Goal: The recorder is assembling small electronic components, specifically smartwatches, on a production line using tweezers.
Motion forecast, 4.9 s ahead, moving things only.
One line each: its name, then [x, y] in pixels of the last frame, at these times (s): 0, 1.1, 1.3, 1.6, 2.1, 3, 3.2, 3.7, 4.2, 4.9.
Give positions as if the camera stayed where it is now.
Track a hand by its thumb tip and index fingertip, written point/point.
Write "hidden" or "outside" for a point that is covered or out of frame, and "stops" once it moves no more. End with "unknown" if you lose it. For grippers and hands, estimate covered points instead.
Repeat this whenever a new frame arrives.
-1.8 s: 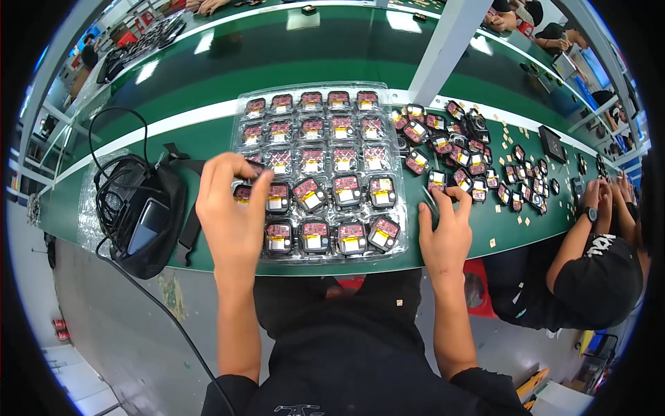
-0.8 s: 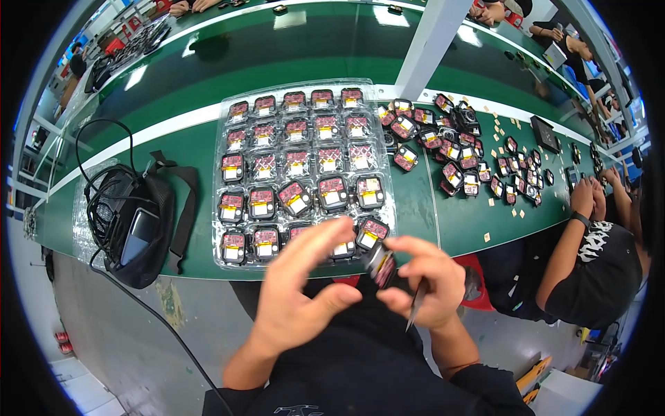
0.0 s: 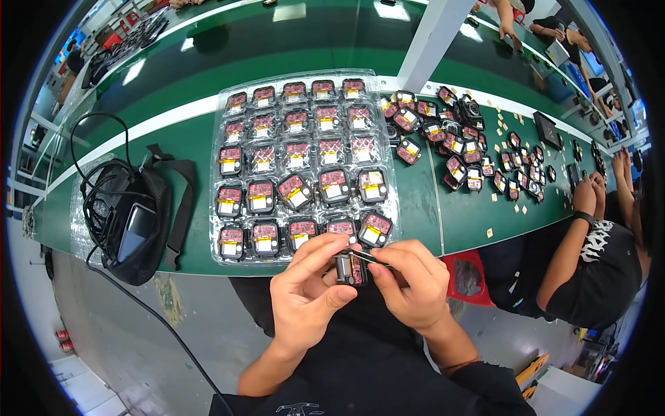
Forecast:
metal tweezers: [370, 258] [364, 261] [365, 263] [366, 266] [363, 265] [358, 268] stops
left hand: [358, 292]/[345, 237] [354, 293]/[341, 245] [353, 294]/[342, 245] [348, 290]/[344, 248] [347, 282]/[347, 248] [338, 292]/[336, 252] [339, 296]/[336, 251] [350, 296]/[335, 248] [351, 297]/[337, 245] [345, 298]/[337, 250]
right hand: [372, 264]/[376, 251] [369, 267]/[375, 259] [369, 268]/[374, 259] [370, 268]/[378, 260] [369, 269]/[376, 262] [367, 274]/[370, 265] stops

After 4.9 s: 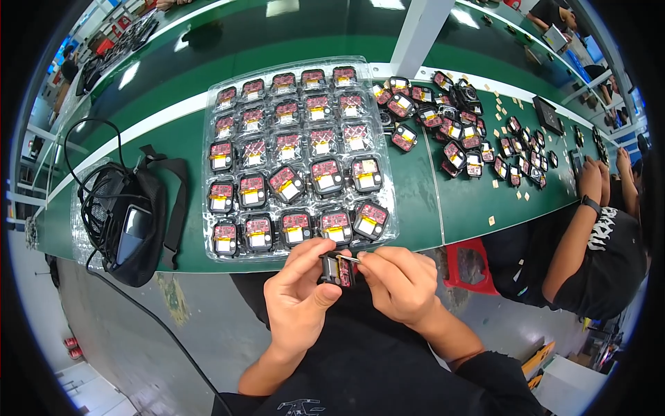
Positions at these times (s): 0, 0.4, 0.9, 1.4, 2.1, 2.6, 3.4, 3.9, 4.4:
metal tweezers: [351, 259] [348, 261] [434, 197] [449, 191] [449, 197] [425, 314] [361, 269] [360, 268] [354, 260]
black smartwatch with red circuit board: [338, 269] [337, 270] [323, 270] [246, 156] [247, 149] stops
black smartwatch with red circuit board: [450, 167] [450, 167] [450, 167] [442, 165] [434, 174] [373, 277] [336, 279] [339, 280] [337, 272]
left hand: [339, 292]/[331, 242] [334, 288]/[328, 242] [334, 299]/[314, 243] [259, 171]/[247, 161] [279, 185]/[273, 164] [323, 254]/[369, 237] [325, 308]/[333, 245] [335, 310]/[338, 247] [341, 298]/[333, 242]
right hand: [361, 265]/[365, 254] [358, 266]/[362, 258] [419, 198]/[430, 178] [445, 186]/[448, 174] [445, 192]/[445, 182] [385, 278]/[383, 283] [377, 277]/[380, 265] [374, 272]/[376, 265] [369, 268]/[370, 258]

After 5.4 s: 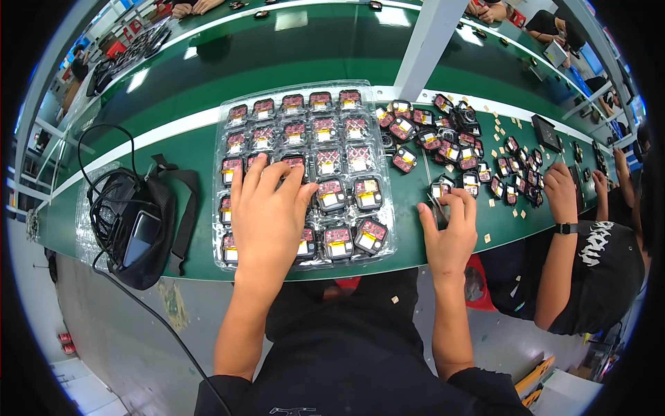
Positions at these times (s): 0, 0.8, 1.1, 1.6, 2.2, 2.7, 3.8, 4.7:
metal tweezers: [437, 208] [406, 299] [403, 304] [360, 290] [347, 274] [347, 276] [349, 273] [438, 204]
black smartwatch with red circuit board: [441, 190] [389, 257] [365, 267] [338, 279] [331, 280] [331, 283] [333, 279] [313, 213]
left hand: [305, 186]/[295, 168] [331, 232]/[326, 192] [360, 293]/[350, 241] [359, 307]/[332, 259] [356, 309]/[320, 260] [355, 312]/[323, 263] [342, 308]/[323, 258] [334, 232]/[297, 209]
right hand: [429, 206]/[443, 201] [374, 277]/[403, 252] [365, 298]/[382, 264] [349, 311]/[357, 256] [364, 285]/[366, 270] [364, 287]/[365, 273] [359, 280]/[364, 270] [430, 210]/[445, 197]

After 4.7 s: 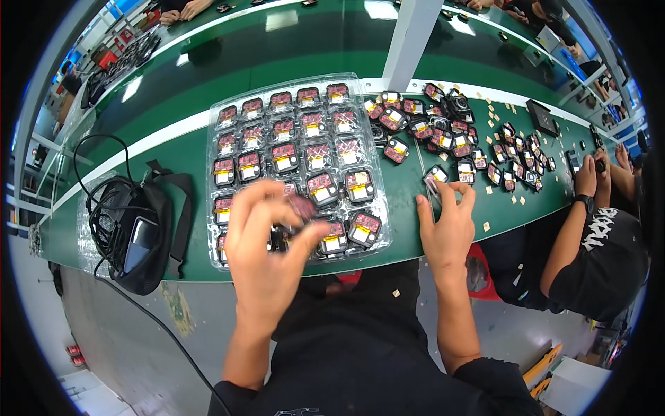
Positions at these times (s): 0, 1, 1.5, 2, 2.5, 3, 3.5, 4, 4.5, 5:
metal tweezers: [432, 193] [431, 216] [393, 278] [364, 258] [359, 255] [361, 256] [399, 249] [451, 196] [451, 207] [446, 259]
black smartwatch with red circuit board: [298, 208] [310, 169] [315, 152] stops
black smartwatch with red circuit board: [436, 177] [425, 191] [355, 266] [352, 269] [347, 266] [349, 268] [351, 269] [351, 160] [349, 146] [347, 148]
black smartwatch with red circuit board: [467, 177] [467, 177] [467, 177] [467, 177] [467, 177] [467, 177] [467, 177] [454, 179] [443, 187] [418, 231]
left hand: [324, 227]/[283, 205] [350, 201]/[321, 150] [353, 295]/[347, 233] [353, 296]/[345, 240] [351, 288]/[339, 237] unknown
right hand: [425, 200]/[439, 185] [416, 206]/[431, 192] [370, 295]/[394, 247] [376, 262]/[380, 253] [371, 261]/[374, 252] [377, 261]/[377, 253] [393, 251]/[396, 239] [446, 193]/[461, 183] [438, 198]/[453, 191] [404, 251]/[435, 230]

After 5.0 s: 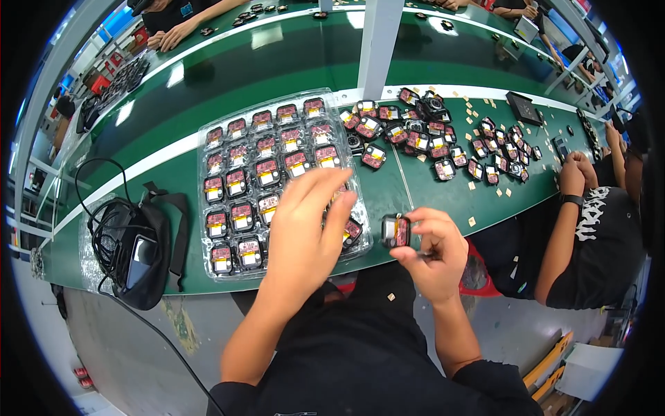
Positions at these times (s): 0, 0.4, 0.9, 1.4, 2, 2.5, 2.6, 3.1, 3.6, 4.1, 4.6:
metal tweezers: [428, 256] [399, 289] [352, 269] [353, 263] [329, 270] [333, 272] [332, 271] [364, 238] [388, 197] [426, 157] hidden
black smartwatch with red circuit board: [396, 231] [351, 271] [294, 278] [293, 276] [311, 280] [311, 281] [313, 280] [300, 286] [207, 170] [209, 166] [210, 163]
left hand: [351, 196]/[344, 171] [351, 302]/[348, 238] [294, 305]/[289, 252] [284, 298]/[294, 249] [310, 303]/[306, 252] [315, 305]/[310, 252] [313, 303]/[309, 252] [303, 310]/[299, 255] [215, 172]/[204, 168] [219, 186]/[211, 173] [221, 195]/[212, 174]
right hand: [386, 251]/[414, 229] [357, 297]/[383, 261] [345, 275]/[353, 240] [352, 263]/[353, 239] [344, 277]/[343, 264] [344, 277]/[344, 267] [342, 278]/[341, 268] [360, 240]/[361, 230] [387, 200]/[389, 194] [430, 163]/[430, 151] [411, 110]/[404, 101]

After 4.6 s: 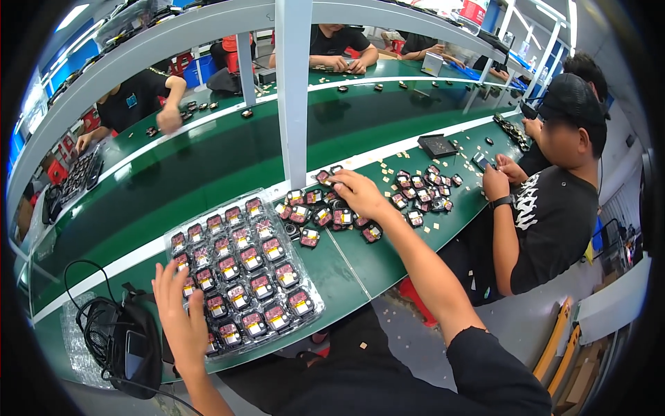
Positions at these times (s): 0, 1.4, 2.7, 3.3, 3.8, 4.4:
metal tweezers: hidden hidden hidden [339, 347] [314, 334] [317, 332]
black smartwatch with red circuit board: [372, 232] [372, 232] [381, 294] [317, 352] [305, 343] [305, 339]
left hand: [198, 288]/[186, 272] [391, 311]/[385, 290] [359, 349]/[343, 323] [309, 364]/[302, 330] [297, 359]/[290, 322] [303, 358]/[292, 320]
right hand: [336, 186]/[330, 179] [404, 197]/[401, 192] [370, 309]/[380, 280] [334, 367]/[328, 332] [335, 337]/[327, 324] [334, 334]/[324, 322]

